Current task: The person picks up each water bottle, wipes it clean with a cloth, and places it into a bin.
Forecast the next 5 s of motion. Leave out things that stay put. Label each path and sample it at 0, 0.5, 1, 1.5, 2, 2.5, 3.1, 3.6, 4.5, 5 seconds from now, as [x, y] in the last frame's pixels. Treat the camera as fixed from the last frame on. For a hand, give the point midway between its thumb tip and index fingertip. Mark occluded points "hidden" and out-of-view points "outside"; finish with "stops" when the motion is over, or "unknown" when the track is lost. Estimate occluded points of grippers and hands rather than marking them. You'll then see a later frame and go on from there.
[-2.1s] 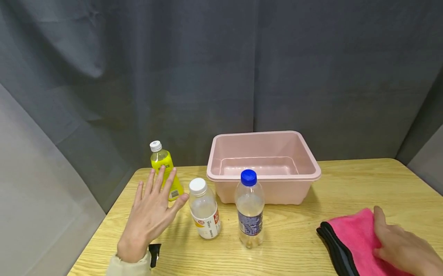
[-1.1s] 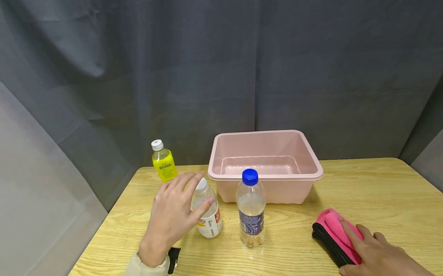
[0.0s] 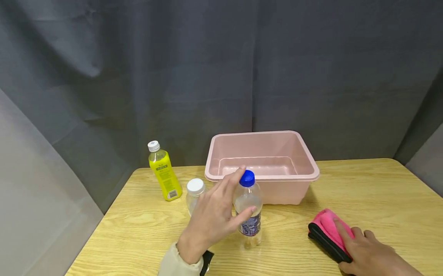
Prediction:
pink cloth with black trim: [332, 235] [329, 231] [311, 216] [283, 184] [270, 190] [275, 196] [268, 225] [271, 232] [271, 192] [271, 196]
right hand: [341, 242] [341, 236] [322, 215] [288, 186] [278, 193] [289, 200] [286, 226] [283, 226] [281, 194] [285, 200]

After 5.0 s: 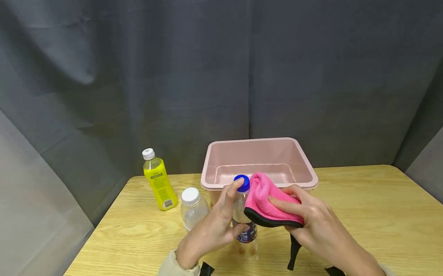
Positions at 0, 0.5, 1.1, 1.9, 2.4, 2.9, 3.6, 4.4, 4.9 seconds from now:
pink cloth with black trim: [269, 204] [266, 234] [269, 233] [273, 195] [271, 202] [267, 233] [271, 234] [272, 199] [271, 205]
right hand: [284, 208] [284, 236] [281, 227] [277, 198] [281, 206] [283, 236] [282, 233] [279, 206] [285, 214]

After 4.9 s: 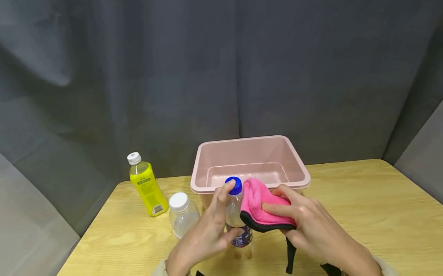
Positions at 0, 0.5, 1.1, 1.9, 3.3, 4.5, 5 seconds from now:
pink cloth with black trim: [264, 207] [262, 237] [265, 238] [269, 192] [263, 243] [270, 197] [264, 225]
right hand: [278, 215] [279, 239] [279, 233] [276, 195] [280, 240] [275, 199] [280, 227]

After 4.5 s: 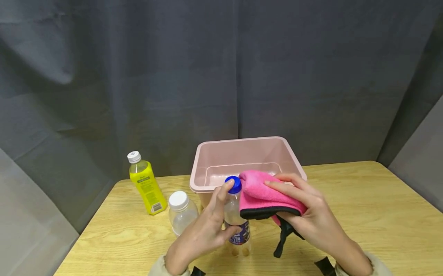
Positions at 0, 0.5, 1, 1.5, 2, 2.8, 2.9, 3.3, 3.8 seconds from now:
pink cloth with black trim: [268, 196] [262, 223] [260, 243] [267, 210] [270, 200] [272, 186] [263, 195] [261, 202] [257, 240]
right hand: [273, 198] [277, 226] [275, 242] [273, 206] [275, 199] [278, 187] [270, 196] [271, 207] [275, 240]

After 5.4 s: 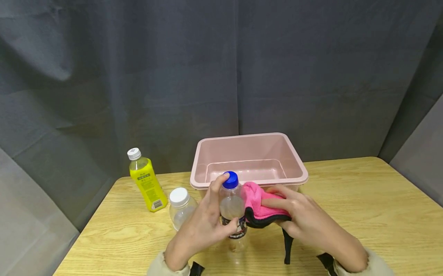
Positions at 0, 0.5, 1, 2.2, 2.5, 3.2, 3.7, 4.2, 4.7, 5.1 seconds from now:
pink cloth with black trim: [262, 207] [258, 234] [260, 218] [261, 197] [258, 226] [261, 221] [269, 189] [262, 193] [259, 227] [259, 237]
right hand: [271, 210] [274, 236] [268, 213] [270, 203] [274, 227] [272, 217] [275, 190] [269, 199] [271, 232] [272, 238]

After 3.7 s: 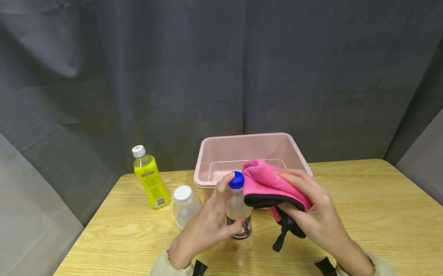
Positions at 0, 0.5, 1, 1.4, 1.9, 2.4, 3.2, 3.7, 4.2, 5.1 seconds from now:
pink cloth with black trim: [273, 189] [266, 193] [262, 227] [262, 237] [268, 208] [273, 190] [262, 223] [263, 236] [271, 199] [277, 183]
right hand: [279, 190] [273, 199] [274, 232] [275, 239] [273, 207] [281, 191] [273, 229] [275, 235] [278, 198] [286, 188]

